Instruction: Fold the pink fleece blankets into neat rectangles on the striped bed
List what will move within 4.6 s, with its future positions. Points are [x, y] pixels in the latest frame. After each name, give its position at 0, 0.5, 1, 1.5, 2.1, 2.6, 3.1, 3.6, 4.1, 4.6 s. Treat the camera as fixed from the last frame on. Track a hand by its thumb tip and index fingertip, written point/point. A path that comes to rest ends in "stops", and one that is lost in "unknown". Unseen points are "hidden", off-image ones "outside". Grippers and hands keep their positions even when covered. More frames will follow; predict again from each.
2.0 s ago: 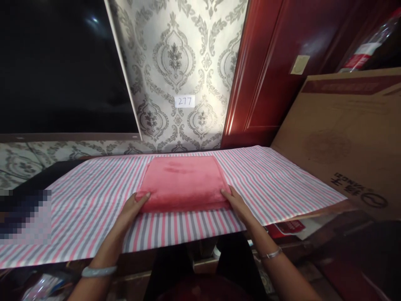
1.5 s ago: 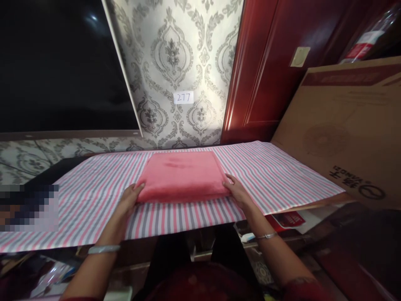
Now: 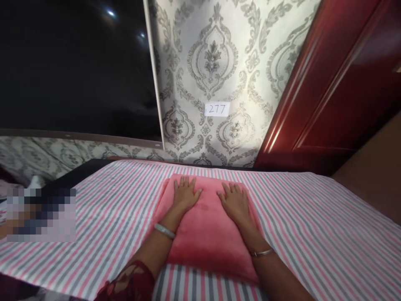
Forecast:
left hand: [200, 189]/[193, 179] [191, 188]/[184, 178] [184, 183]/[176, 176] [185, 183]/[177, 175] [191, 230]/[190, 208] [181, 239]/[181, 215] unknown
right hand: [219, 191]/[223, 184] [219, 191]/[223, 183] [219, 188]/[222, 180] [232, 188]/[236, 180] [234, 243]/[234, 221] [249, 261]/[247, 233] [279, 273]/[278, 265] [285, 272]/[286, 272] [272, 262]/[268, 250] [273, 261]/[272, 260]

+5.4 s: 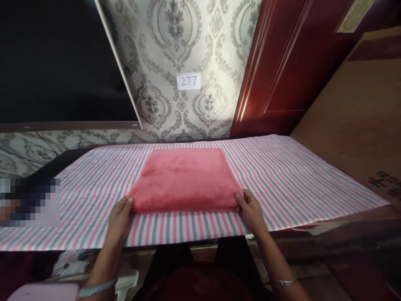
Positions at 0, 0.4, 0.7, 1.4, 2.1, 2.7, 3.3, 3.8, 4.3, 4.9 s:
left hand: [136, 196]/[137, 195] [138, 207]/[138, 192] [139, 167]/[139, 162] unknown
right hand: [235, 193]/[238, 197] [238, 200]/[232, 187] [233, 166]/[230, 156] [229, 177]/[228, 170] [224, 182]/[221, 178] [220, 166]/[220, 168] [221, 164]/[217, 163] [220, 162]/[217, 162] [219, 162]/[219, 158] [217, 174]/[221, 164]

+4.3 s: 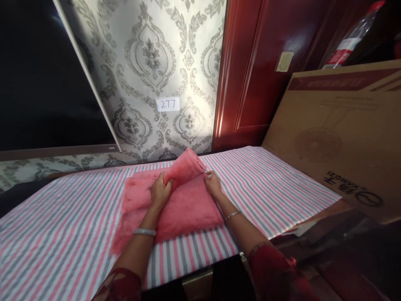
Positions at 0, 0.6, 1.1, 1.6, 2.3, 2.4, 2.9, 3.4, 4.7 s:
pink fleece blanket: [168, 201] [169, 200] [169, 200] [169, 201] [173, 205] [175, 208] [175, 205] stops
left hand: [170, 180]/[168, 173] [171, 181]/[169, 174] [173, 184]/[172, 173] [175, 187]/[175, 175] [180, 198]/[182, 184] [181, 205]/[185, 190] [166, 197]/[165, 188] [129, 240]/[123, 221] [128, 226]/[125, 220]
right hand: [205, 179]/[205, 175] [204, 192]/[207, 181] [209, 205]/[213, 190] [215, 214]/[214, 194] [218, 217]/[215, 202] [217, 218]/[215, 203] [217, 217]/[216, 203] [227, 208]/[220, 197] [215, 205]/[216, 189]

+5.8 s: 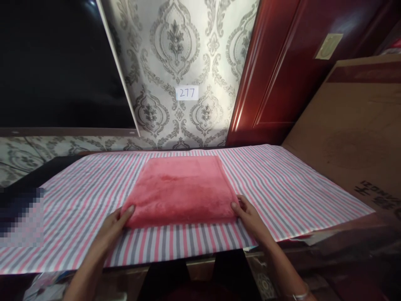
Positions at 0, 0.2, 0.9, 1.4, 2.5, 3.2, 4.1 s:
left hand: [133, 205]/[132, 210] [142, 194]/[135, 181] [167, 196]/[162, 181] [190, 218]/[195, 196] [168, 169]/[164, 162] [148, 176]/[142, 169] [134, 220]/[146, 206]
right hand: [233, 202]/[229, 198] [224, 189]/[225, 174] [205, 196]/[207, 180] [196, 191]/[193, 178] [195, 169]/[197, 162] [220, 177]/[224, 168] [232, 216]/[219, 200]

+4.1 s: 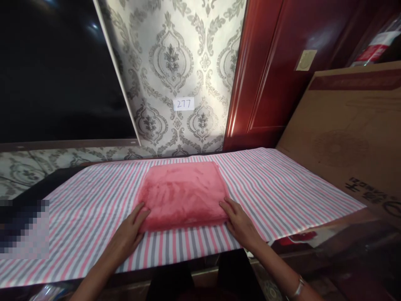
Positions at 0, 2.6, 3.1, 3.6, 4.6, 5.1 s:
pink fleece blanket: [183, 194] [186, 203] [186, 204] [184, 203] stops
left hand: [138, 226]/[149, 212] [153, 170]/[151, 175] [148, 185]/[149, 188] [147, 185]/[148, 191] [134, 218]/[135, 217] [135, 220]/[134, 220]
right hand: [232, 218]/[219, 203] [216, 168]/[218, 165] [219, 180]/[222, 173] [220, 181]/[222, 177] [232, 211]/[232, 199] [228, 218]/[227, 206]

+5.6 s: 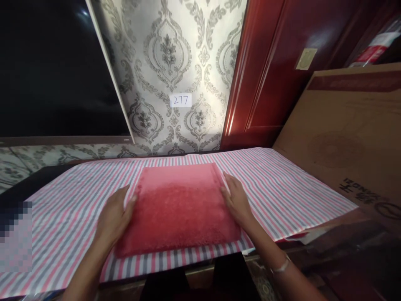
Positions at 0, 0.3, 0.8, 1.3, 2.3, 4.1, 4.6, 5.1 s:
pink fleece blanket: [179, 206] [179, 206] [179, 206] [182, 206] [181, 192] stops
left hand: [135, 196]/[133, 187] [164, 176]/[161, 167] [152, 175]/[149, 172] [154, 173]/[151, 176] [129, 223]/[133, 215] [152, 158]/[148, 158] [150, 165]/[146, 166] [142, 196]/[138, 201]
right hand: [222, 186]/[221, 173] [198, 172]/[200, 164] [209, 172]/[208, 168] unknown

